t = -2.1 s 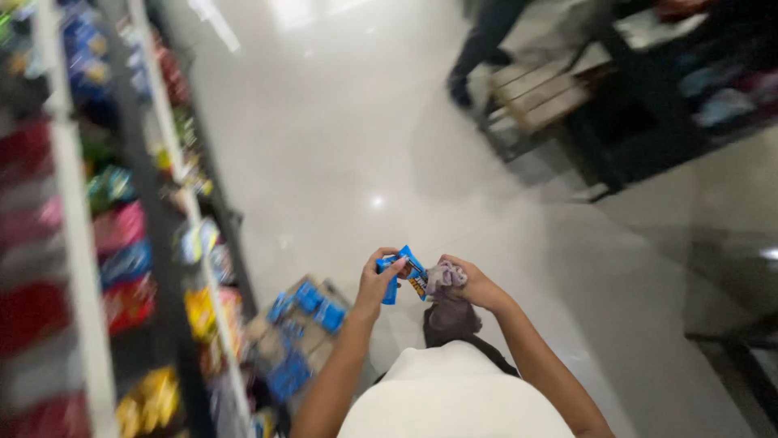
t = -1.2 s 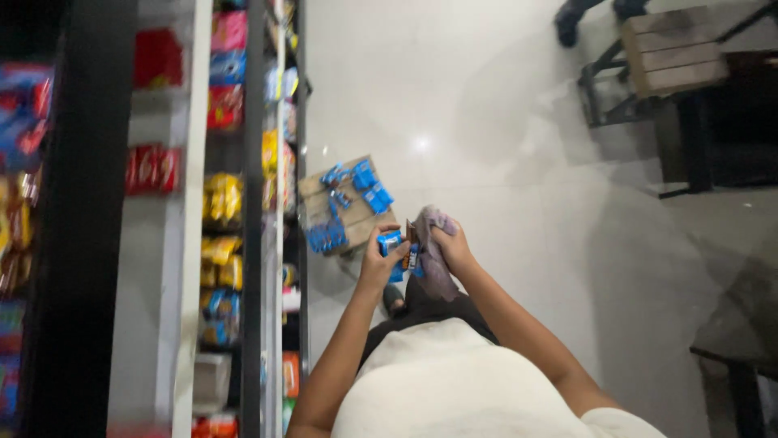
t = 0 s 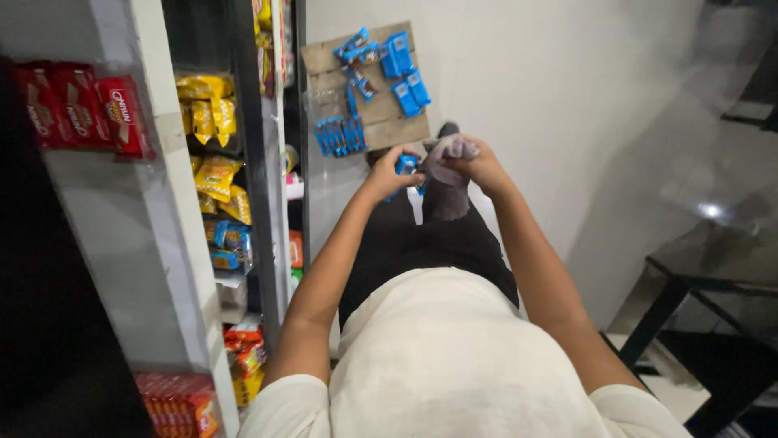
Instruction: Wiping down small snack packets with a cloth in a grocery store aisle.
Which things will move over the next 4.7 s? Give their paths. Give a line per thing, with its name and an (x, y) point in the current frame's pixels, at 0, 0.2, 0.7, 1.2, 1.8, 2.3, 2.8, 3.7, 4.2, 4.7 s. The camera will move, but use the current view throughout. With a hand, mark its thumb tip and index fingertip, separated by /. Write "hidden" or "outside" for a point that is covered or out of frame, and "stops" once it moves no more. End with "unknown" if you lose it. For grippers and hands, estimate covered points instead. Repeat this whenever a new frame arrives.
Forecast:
mauve cloth: (447, 174) (441, 160) (423, 149) (393, 138) (406, 148) (451, 211) (564, 296) (648, 370) (645, 315) (587, 260)
blue wafer packet: (417, 174) (403, 168) (366, 98) (377, 100) (370, 162) stops
blue wafer packet: (402, 168) (391, 163) (362, 116) (370, 118) (371, 127) (425, 211) (587, 286) (629, 295) (629, 294) (630, 237)
left hand: (426, 181)/(417, 157) (403, 170)/(396, 156) (375, 114)/(358, 107) (377, 114)/(371, 110) (381, 125)/(369, 118) (432, 185)/(432, 188) (609, 288)/(594, 271) (647, 310)/(647, 289) (679, 298)/(674, 264) (645, 249)/(629, 225)
right hand: (435, 167)/(442, 144) (432, 151)/(447, 135) (424, 143)/(427, 128) (386, 138)/(391, 108) (400, 150)/(411, 127) (454, 210)/(459, 197) (555, 290)/(586, 273) (669, 368)/(687, 344) (649, 303)/(667, 291) (599, 256)/(604, 242)

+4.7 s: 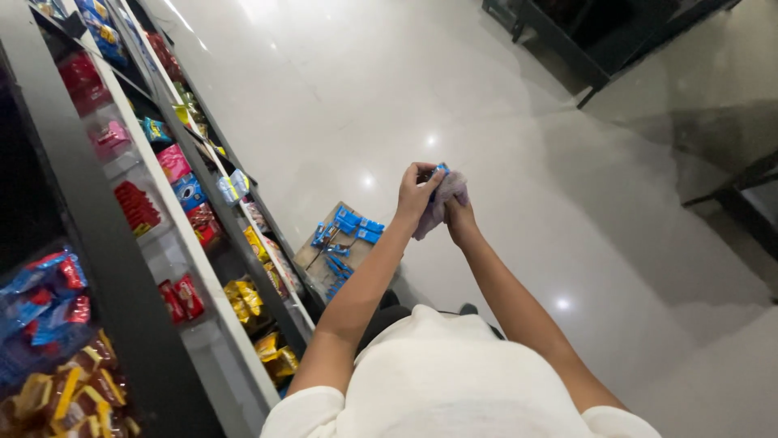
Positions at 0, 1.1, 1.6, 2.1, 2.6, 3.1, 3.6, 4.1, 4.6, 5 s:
mauve cloth: (442, 201) (453, 188) (531, 209) (575, 216) (478, 216) (436, 196) (454, 177) (441, 169) (438, 193) (449, 205)
blue wafer packet: (439, 173) (422, 203) (511, 219) (558, 232) (476, 191) (423, 186) (415, 175) (422, 193) (428, 213) (423, 215)
left hand: (445, 171)/(437, 170) (417, 198)/(406, 186) (520, 216)/(512, 198) (560, 226)/(557, 209) (466, 206)/(465, 188) (423, 191)/(415, 170) (412, 181)/(405, 166) (432, 190)/(431, 173) (424, 205)/(421, 186) (420, 214)/(429, 194)
right hand: (442, 193)/(441, 187) (448, 172)/(450, 164) (535, 193)/(537, 187) (561, 214)/(577, 197) (470, 211)/(475, 189) (430, 189)/(435, 168) (451, 168)/(462, 153) (443, 163)/(454, 145) (425, 185)/(435, 167) (439, 200)/(439, 186)

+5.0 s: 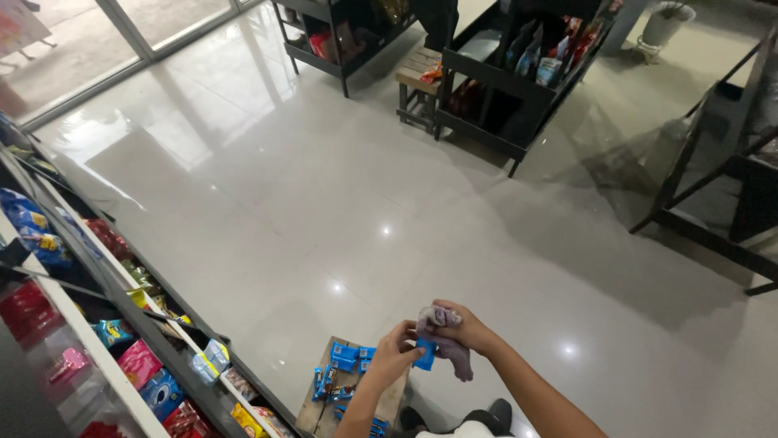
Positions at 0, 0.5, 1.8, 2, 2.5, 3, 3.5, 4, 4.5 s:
mauve cloth: (446, 336) (423, 350) (390, 333) (386, 355) (375, 363) (382, 377) (360, 399) (350, 394) (372, 394)
blue wafer packet: (424, 353) (403, 341) (366, 328) (361, 356) (346, 386) (333, 401) (334, 398) (329, 407) (323, 417)
left hand: (421, 354)/(422, 328) (406, 352)/(400, 329) (372, 336)/(361, 334) (369, 359)/(359, 360) (355, 387)/(339, 397) (341, 402)/(328, 411) (342, 405)/(326, 401) (362, 406)/(351, 397) (323, 419)/(312, 428)
right hand: (435, 334)/(430, 319) (412, 347)/(404, 324) (384, 334)/(384, 324) (380, 369)/(365, 350) (367, 368)/(361, 355) (372, 384)/(369, 369) (358, 411)/(335, 397) (346, 402)/(336, 375) (368, 393)/(361, 383)

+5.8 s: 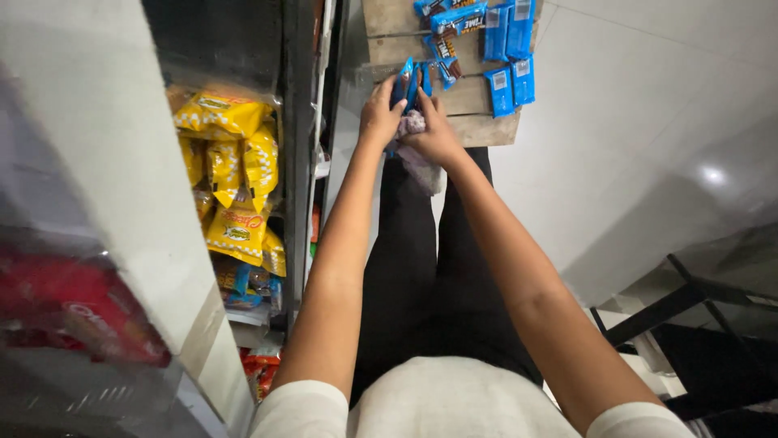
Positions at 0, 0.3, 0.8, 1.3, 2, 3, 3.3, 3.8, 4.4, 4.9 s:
blue wafer packet: (415, 83) (415, 83) (415, 83) (410, 65) (387, 79) (374, 93) stops
blue wafer packet: (402, 85) (400, 94) (402, 85) (390, 96) (382, 98) (379, 92) (374, 95) (364, 85) (366, 86) (377, 83)
left hand: (402, 104)/(395, 76) (406, 111)/(393, 83) (406, 105)/(395, 94) (404, 115)/(378, 88) (403, 104)/(373, 85) (397, 101)/(371, 79) (382, 112)/(368, 86) (378, 98)/(353, 72) (377, 99)/(357, 81) (383, 93)/(364, 76)
right hand: (403, 139)/(418, 87) (408, 148)/(414, 93) (407, 137)/(407, 89) (409, 141)/(404, 109) (405, 140)/(410, 116) (411, 128)/(417, 98) (413, 145)/(409, 109) (410, 141)/(406, 104) stops

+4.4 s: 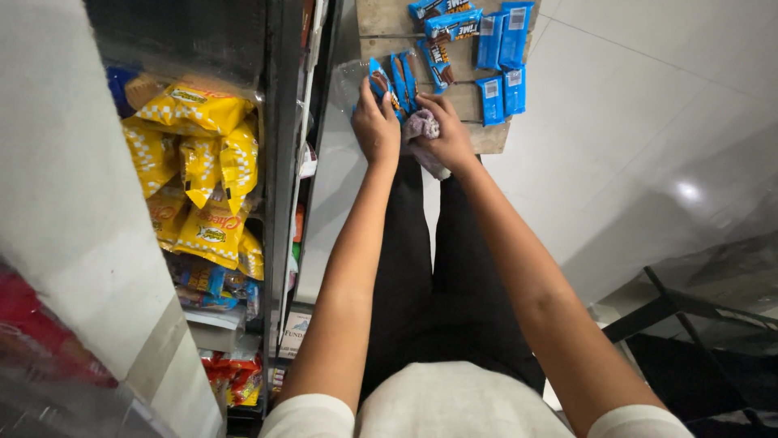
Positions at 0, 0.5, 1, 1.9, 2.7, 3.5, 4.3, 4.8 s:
mauve cloth: (423, 137) (427, 142) (484, 138) (482, 145) (589, 280) outside outside outside
blue wafer packet: (381, 84) (388, 82) (357, 126) stops
blue wafer packet: (436, 64) (436, 64) (415, 78) hidden (587, 216) outside outside outside
blue wafer packet: (453, 27) (453, 27) (453, 27) (457, 82) hidden hidden hidden hidden
left hand: (386, 99)/(366, 79) (392, 93)/(372, 74) (432, 95)/(435, 89) (398, 74)/(398, 73) (571, 236)/(573, 197) outside outside outside
right hand: (418, 141)/(418, 98) (417, 149)/(416, 103) (490, 129)/(508, 99) (485, 137)/(503, 102) (589, 255)/(636, 225) outside outside outside

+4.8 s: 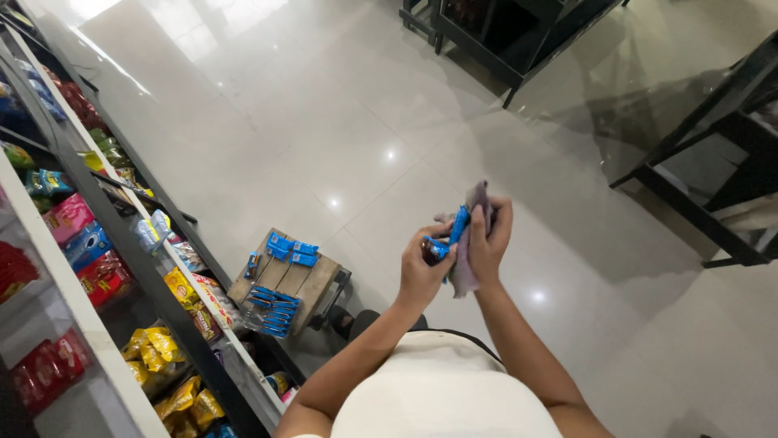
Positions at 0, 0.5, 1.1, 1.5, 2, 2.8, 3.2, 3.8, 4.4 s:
mauve cloth: (469, 241) (485, 233) (451, 255) (450, 229) (363, 237) (253, 223) (283, 255) (302, 247) (296, 243)
blue wafer packet: (435, 249) (444, 258) (414, 248) (396, 244) (324, 235) (239, 247) (269, 271) (287, 260) (274, 245)
blue wafer packet: (458, 226) (465, 236) (441, 223) (411, 248) (358, 210) (254, 219) hidden hidden (285, 237)
left hand: (463, 248)/(451, 230) (469, 260)/(457, 241) (439, 248)/(424, 232) (400, 254)/(391, 228) (342, 226)/(332, 216) (256, 248)/(238, 237) (273, 282)/(257, 263) (292, 267)/(278, 247) (290, 255)/(268, 220)
right hand: (476, 208)/(481, 205) (491, 203)/(495, 198) (438, 227)/(452, 209) (445, 221)/(469, 187) (347, 223)/(364, 199) (237, 229)/(247, 200) (285, 262)/(269, 244) (309, 245)/(293, 230) (298, 252)/(283, 228)

